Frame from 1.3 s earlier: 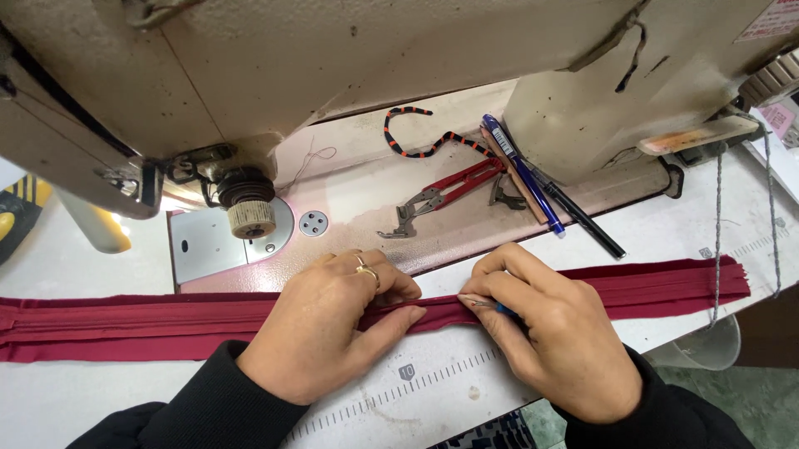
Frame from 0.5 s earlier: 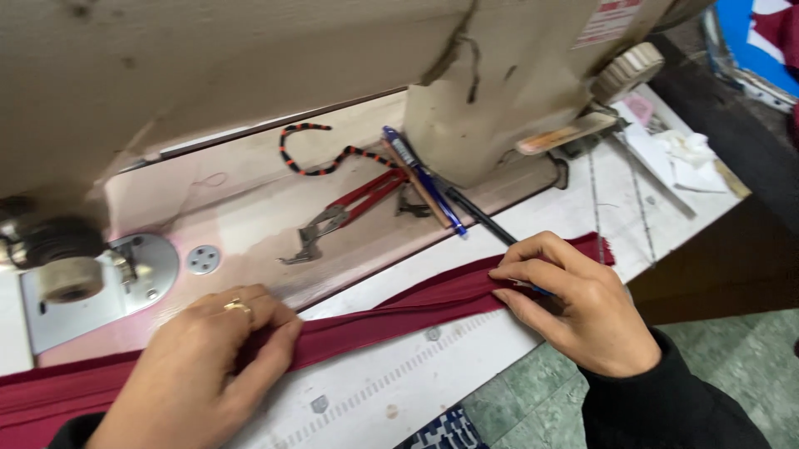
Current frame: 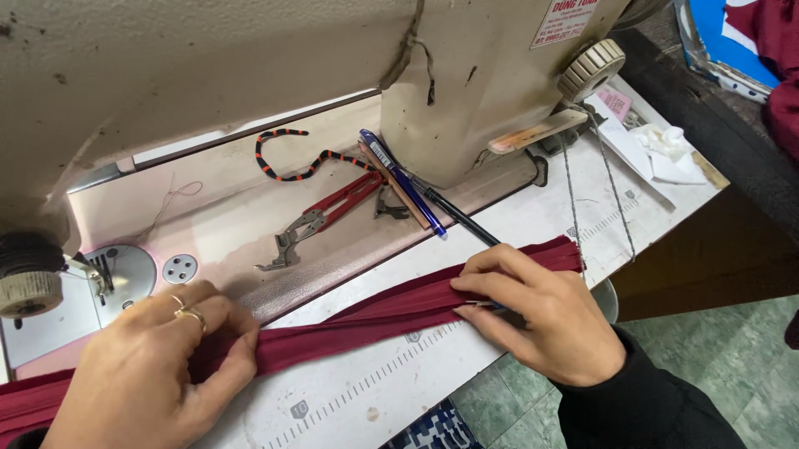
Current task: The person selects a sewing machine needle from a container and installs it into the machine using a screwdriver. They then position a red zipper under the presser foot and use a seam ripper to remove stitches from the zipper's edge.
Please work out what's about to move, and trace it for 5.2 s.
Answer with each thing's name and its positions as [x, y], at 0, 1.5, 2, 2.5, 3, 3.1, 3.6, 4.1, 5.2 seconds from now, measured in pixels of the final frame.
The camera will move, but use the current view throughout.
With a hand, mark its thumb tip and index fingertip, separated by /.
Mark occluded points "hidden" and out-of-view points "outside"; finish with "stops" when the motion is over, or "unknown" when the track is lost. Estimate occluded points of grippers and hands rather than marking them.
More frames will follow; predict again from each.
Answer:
red fabric zipper strip: [281, 347] [267, 357] [230, 363] [256, 357] [283, 343] [285, 343] [318, 344] [308, 347] [236, 378]
blue-handled seam ripper: [497, 307] [554, 328] [564, 296] [574, 300] [599, 306] [605, 308] [617, 315] [615, 314] [597, 299]
left hand: [253, 344]/[245, 343] [426, 303]/[418, 314] [424, 310]/[406, 326] [460, 306]/[447, 326] [452, 299]/[441, 319] [455, 301]/[444, 321] [525, 328]/[506, 333] [502, 338]/[500, 330] [389, 353]/[379, 342]
right hand: [461, 307]/[455, 279] [494, 317]/[498, 290] [526, 292]/[527, 293] [533, 300]/[535, 309] [555, 311]/[555, 321] [559, 310]/[561, 323] [567, 319]/[569, 330] [568, 317]/[570, 329] [545, 311]/[535, 281]

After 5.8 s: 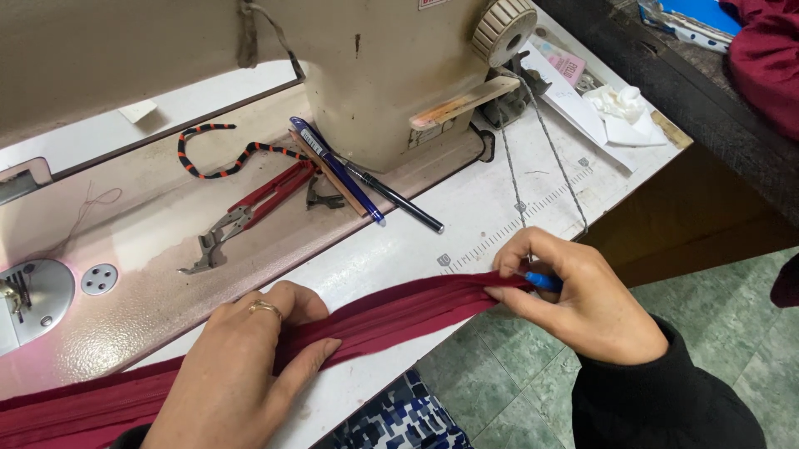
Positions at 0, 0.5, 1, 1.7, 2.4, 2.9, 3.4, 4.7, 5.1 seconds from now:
red fabric zipper strip: [150, 389] [219, 366] [197, 371] [212, 363] [179, 356] [117, 376] [58, 392] [45, 394] [41, 397]
blue-handled seam ripper: [541, 281] [559, 260] [556, 245] [182, 433] [252, 329] outside outside outside outside
left hand: [335, 345]/[320, 322] [196, 387]/[187, 344] [35, 432]/[23, 399] [109, 434]/[135, 420] outside outside outside outside outside
right hand: [491, 288]/[506, 279] [508, 252]/[506, 246] [512, 238]/[501, 220] outside/[145, 424] [203, 333]/[221, 324] outside outside outside outside

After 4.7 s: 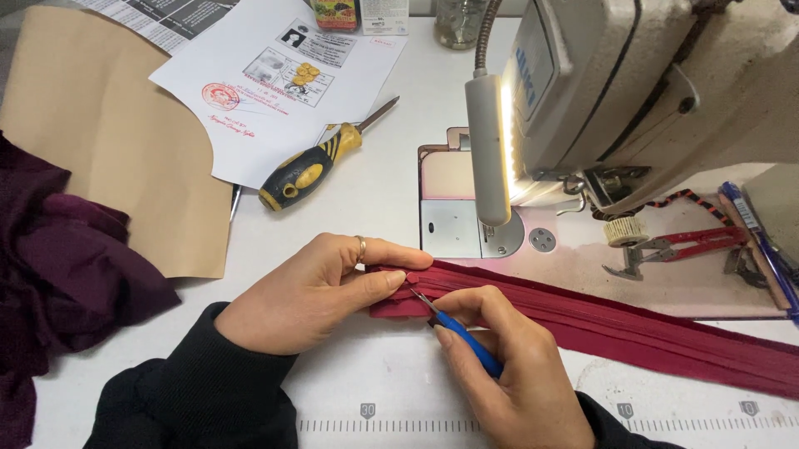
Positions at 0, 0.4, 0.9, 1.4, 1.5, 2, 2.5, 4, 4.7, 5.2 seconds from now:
red fabric zipper strip: [612, 332] [611, 333] [610, 334] [613, 335] [614, 336] [623, 342] [615, 341] [605, 334] [620, 349] [633, 361]
blue-handled seam ripper: [459, 333] [459, 332] [452, 314] [459, 313] [460, 313] [454, 315] [475, 343] [462, 327] [470, 344] [484, 337]
left hand: [404, 276]/[437, 268] [406, 275]/[439, 267] [406, 275]/[442, 265] [413, 290]/[445, 273] [417, 292]/[448, 276] [419, 294]/[438, 274] [414, 278]/[432, 263] [415, 288]/[440, 270] [424, 306]/[456, 302] [414, 315]/[450, 304]
right hand: [441, 335]/[435, 314] [439, 335]/[436, 313] [451, 319]/[439, 307] [460, 315]/[446, 306] [461, 315]/[446, 303] [451, 319]/[442, 305] [449, 332]/[447, 330] [446, 325]/[440, 316] [455, 347]/[446, 334] [457, 322]/[449, 316]

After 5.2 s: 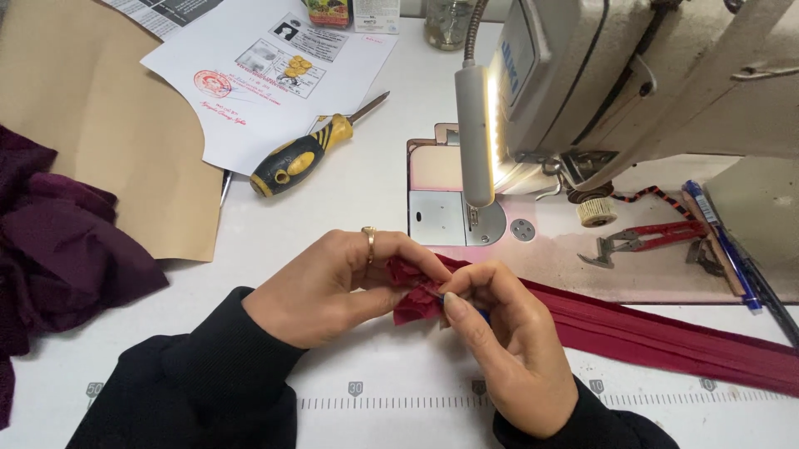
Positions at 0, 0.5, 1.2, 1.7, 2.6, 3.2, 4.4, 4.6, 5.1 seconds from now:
red fabric zipper strip: [612, 332] [620, 314] [606, 300] [597, 296] [584, 293] [582, 294] [584, 295] [585, 293] [598, 296]
blue-handled seam ripper: [477, 316] [446, 362] [492, 315] [485, 319] [479, 317] [478, 311] [476, 308] [459, 318] [503, 292]
left hand: [411, 295]/[447, 284] [410, 273]/[423, 265] [412, 270]/[438, 262] [408, 268]/[436, 260] [412, 270]/[434, 267] [412, 279]/[439, 263] [418, 280]/[447, 269] [412, 271]/[445, 261] [420, 269]/[440, 253]
right hand: [452, 302]/[444, 297] [427, 368]/[425, 357] [455, 300]/[459, 303] [450, 306]/[453, 315] [445, 308]/[447, 310] [446, 303]/[446, 300] [446, 303]/[442, 302] [438, 327]/[427, 329] [468, 285]/[466, 280]

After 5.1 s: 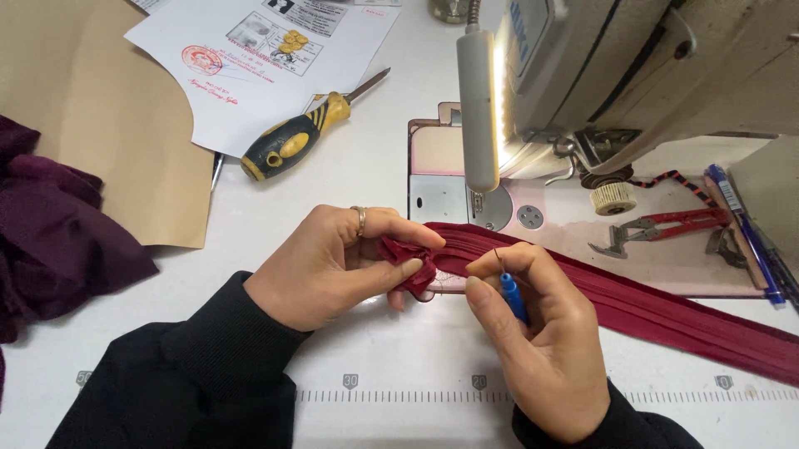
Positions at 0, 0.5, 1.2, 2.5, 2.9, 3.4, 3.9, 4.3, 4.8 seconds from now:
blue-handled seam ripper: [512, 294] [491, 302] [512, 285] [490, 334] [486, 331] [485, 320] [531, 316] [501, 305] [513, 298]
left hand: [422, 269]/[444, 251] [428, 277]/[453, 259] [424, 272]/[449, 253] [429, 274]/[454, 257] [428, 275]/[454, 256] [430, 275]/[457, 257] [426, 274]/[460, 259] [431, 272]/[459, 255] [421, 267]/[456, 251]
right hand: [474, 287]/[472, 280] [447, 300]/[457, 315] [499, 284]/[471, 281] [448, 317]/[435, 311] [445, 317]/[436, 312] [445, 310]/[437, 311] [537, 279]/[502, 320] [462, 293]/[461, 279] [477, 286]/[483, 303]

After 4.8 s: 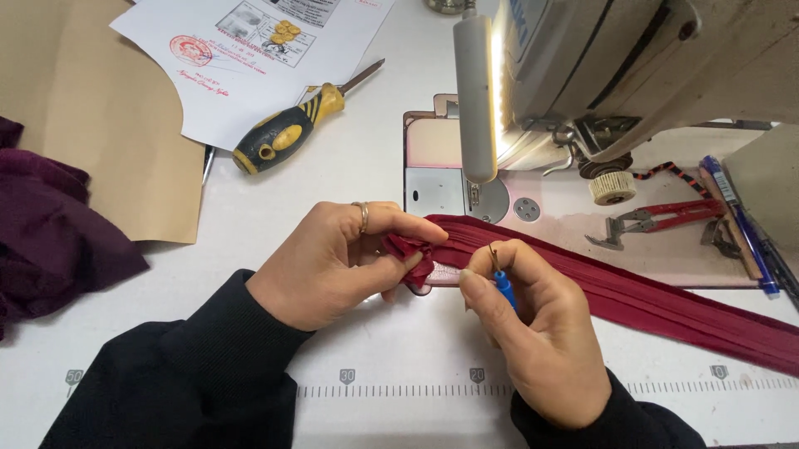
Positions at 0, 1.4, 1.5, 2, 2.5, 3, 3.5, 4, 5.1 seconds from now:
red fabric zipper strip: [612, 294] [731, 326] [648, 315] [610, 307] [582, 301] [686, 355] [674, 381] [672, 375] [660, 397]
blue-handled seam ripper: [504, 289] [688, 372] [778, 412] outside outside [591, 407] [514, 406] [516, 405] [497, 371]
left hand: [413, 259]/[448, 242] [406, 281]/[435, 263] [381, 281]/[414, 265] unknown
right hand: [469, 278]/[475, 295] [645, 354]/[638, 372] [730, 384]/[723, 406] outside outside [533, 389]/[527, 356] [452, 393]/[452, 346] [469, 379]/[461, 358] [503, 382]/[480, 347]

